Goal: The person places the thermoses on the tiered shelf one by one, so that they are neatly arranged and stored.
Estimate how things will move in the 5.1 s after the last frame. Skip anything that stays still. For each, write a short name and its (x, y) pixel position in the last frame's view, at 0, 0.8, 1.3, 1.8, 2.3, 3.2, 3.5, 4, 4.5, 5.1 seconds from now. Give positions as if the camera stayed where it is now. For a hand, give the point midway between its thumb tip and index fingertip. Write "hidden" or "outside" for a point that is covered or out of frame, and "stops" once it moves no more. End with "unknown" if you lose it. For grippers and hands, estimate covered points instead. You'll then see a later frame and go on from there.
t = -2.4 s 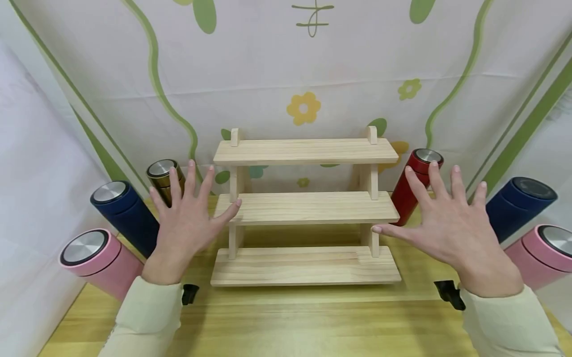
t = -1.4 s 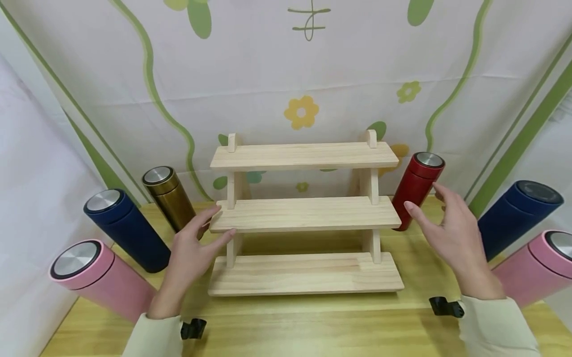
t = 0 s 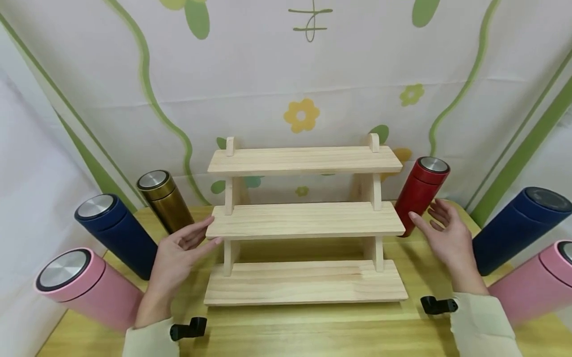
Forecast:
red thermos: (419, 194) (419, 194) (420, 195) (420, 195) (421, 196) (432, 183) (439, 179) (447, 177) (453, 170) (437, 156)
right hand: (429, 205) (422, 205) (418, 206) (419, 206) (420, 206) (430, 194) (435, 190) (441, 190) (447, 184) (432, 171)

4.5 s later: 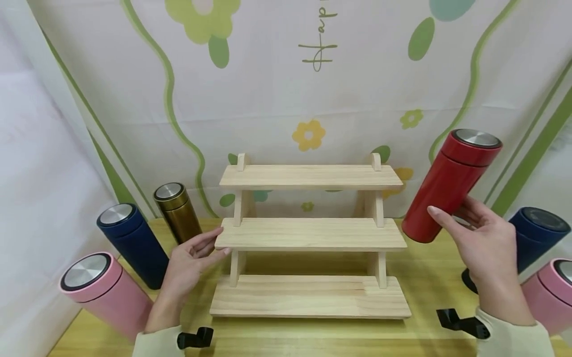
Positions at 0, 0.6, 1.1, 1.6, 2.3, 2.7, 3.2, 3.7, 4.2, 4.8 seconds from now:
red thermos: (449, 185) (433, 173) (400, 158) (378, 144) (340, 137) (309, 130) (290, 127) (274, 125) (258, 124) (258, 123)
right hand: (446, 200) (430, 187) (401, 172) (379, 158) (339, 149) (309, 141) (289, 138) (274, 136) (258, 133) (269, 136)

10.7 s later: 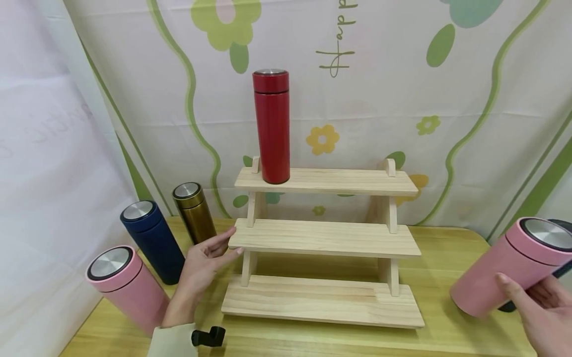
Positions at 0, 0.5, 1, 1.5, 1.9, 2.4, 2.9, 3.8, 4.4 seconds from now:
pink thermos: (507, 268) (494, 229) (484, 201) (444, 159) (416, 145) (386, 130) (371, 127) stops
right hand: (515, 269) (495, 229) (484, 201) (446, 159) (418, 138) (383, 119) (368, 115) (382, 117) (428, 148)

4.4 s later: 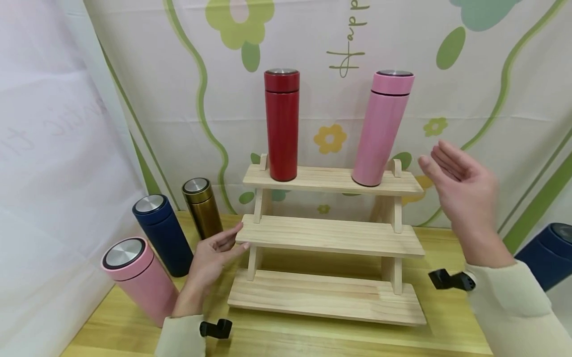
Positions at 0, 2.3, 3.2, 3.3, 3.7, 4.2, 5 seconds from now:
navy thermos with dark lid: (543, 259) (543, 259) (546, 264) (543, 262) (541, 260) (535, 259) (526, 242)
right hand: (435, 150) (560, 260) (547, 271) (547, 272) (547, 272) (538, 270) (520, 251)

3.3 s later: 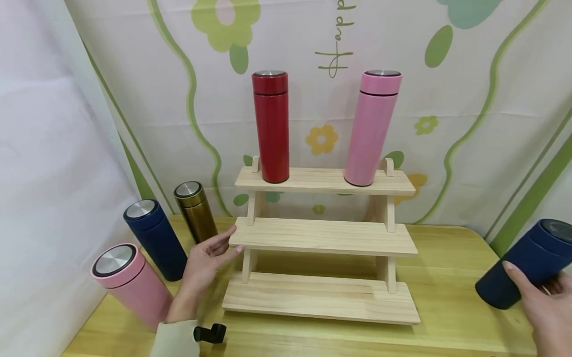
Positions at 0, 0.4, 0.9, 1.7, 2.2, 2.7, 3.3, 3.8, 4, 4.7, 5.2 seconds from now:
navy thermos with dark lid: (524, 263) (524, 262) (518, 261) (502, 243) (499, 235) (501, 220) (458, 200) (407, 191) (393, 189) (377, 189) (380, 190)
right hand: (539, 267) (539, 267) (530, 266) (512, 248) (502, 240) (494, 229) (455, 207) (406, 194) (394, 192) (378, 190) (380, 189)

